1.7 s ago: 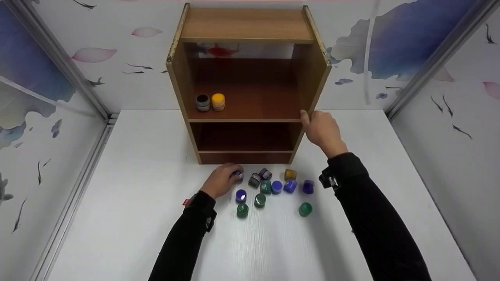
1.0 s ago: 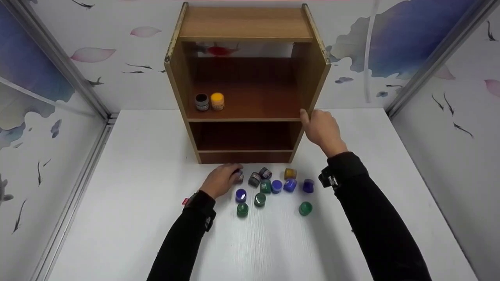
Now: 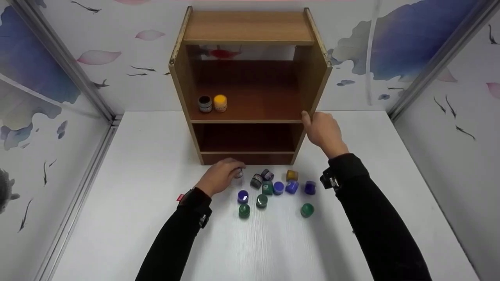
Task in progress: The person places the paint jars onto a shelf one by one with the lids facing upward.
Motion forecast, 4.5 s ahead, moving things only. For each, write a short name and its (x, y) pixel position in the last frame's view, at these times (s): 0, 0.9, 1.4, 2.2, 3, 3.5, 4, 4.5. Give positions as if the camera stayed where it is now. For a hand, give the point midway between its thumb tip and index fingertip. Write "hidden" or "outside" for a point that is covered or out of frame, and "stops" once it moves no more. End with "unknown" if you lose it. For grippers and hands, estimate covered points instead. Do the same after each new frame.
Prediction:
blue-lidded paint jar: (238, 173) (243, 168) (246, 161) (241, 138) (237, 107) (236, 102) (237, 104) (236, 107)
left hand: (247, 170) (253, 165) (256, 160) (250, 136) (246, 107) (245, 101) (246, 103) (245, 106)

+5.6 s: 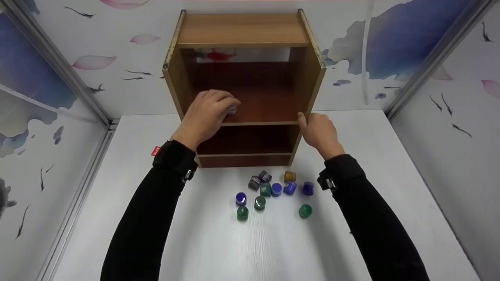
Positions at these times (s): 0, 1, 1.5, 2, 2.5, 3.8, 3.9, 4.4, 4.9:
left hand: (239, 108) (245, 166) (248, 192) (249, 201) (249, 198) (249, 194) (249, 194) (250, 193) (248, 189)

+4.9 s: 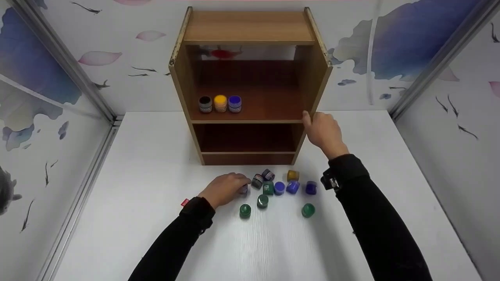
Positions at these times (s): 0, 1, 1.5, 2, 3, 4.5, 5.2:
blue-lidded paint jar: (243, 189) (242, 182) (243, 174) (243, 169) (256, 143) (252, 103) (251, 106)
left hand: (251, 187) (251, 180) (251, 174) (253, 170) (265, 143) (261, 102) (260, 103)

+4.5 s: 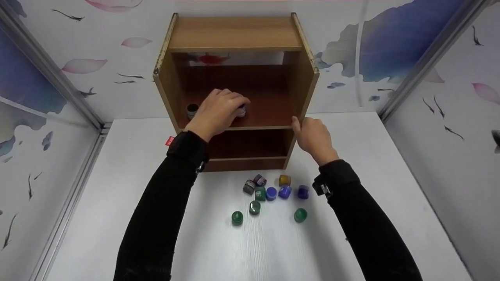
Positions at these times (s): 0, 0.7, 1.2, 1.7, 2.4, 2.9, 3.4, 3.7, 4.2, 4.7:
left hand: (250, 109) (249, 110) (250, 108) (239, 105) (234, 157) (245, 199) (248, 219) (246, 221) (245, 222) (243, 217)

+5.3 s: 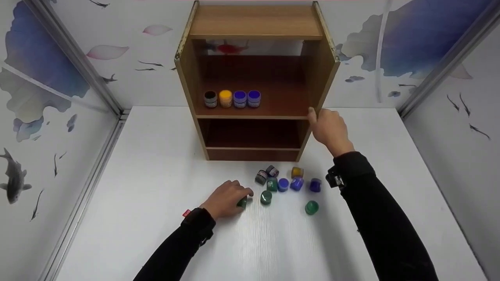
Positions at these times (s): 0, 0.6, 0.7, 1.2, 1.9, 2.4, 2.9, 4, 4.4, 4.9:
green-lidded paint jar: (242, 201) (244, 201) (244, 201) (240, 199) (240, 197) (239, 196) (240, 195) (240, 186) (242, 180) (246, 170)
left hand: (251, 201) (251, 202) (251, 201) (248, 201) (247, 198) (248, 196) (248, 193) (248, 185) (250, 180) (254, 170)

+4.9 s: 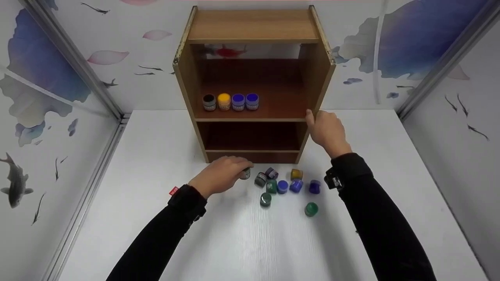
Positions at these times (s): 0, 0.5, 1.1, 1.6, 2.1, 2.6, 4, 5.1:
green-lidded paint jar: (245, 173) (255, 165) (267, 144) (272, 126) (275, 103) (271, 100) stops
left hand: (253, 172) (264, 165) (275, 146) (280, 126) (282, 103) (278, 99) (270, 94) (260, 167)

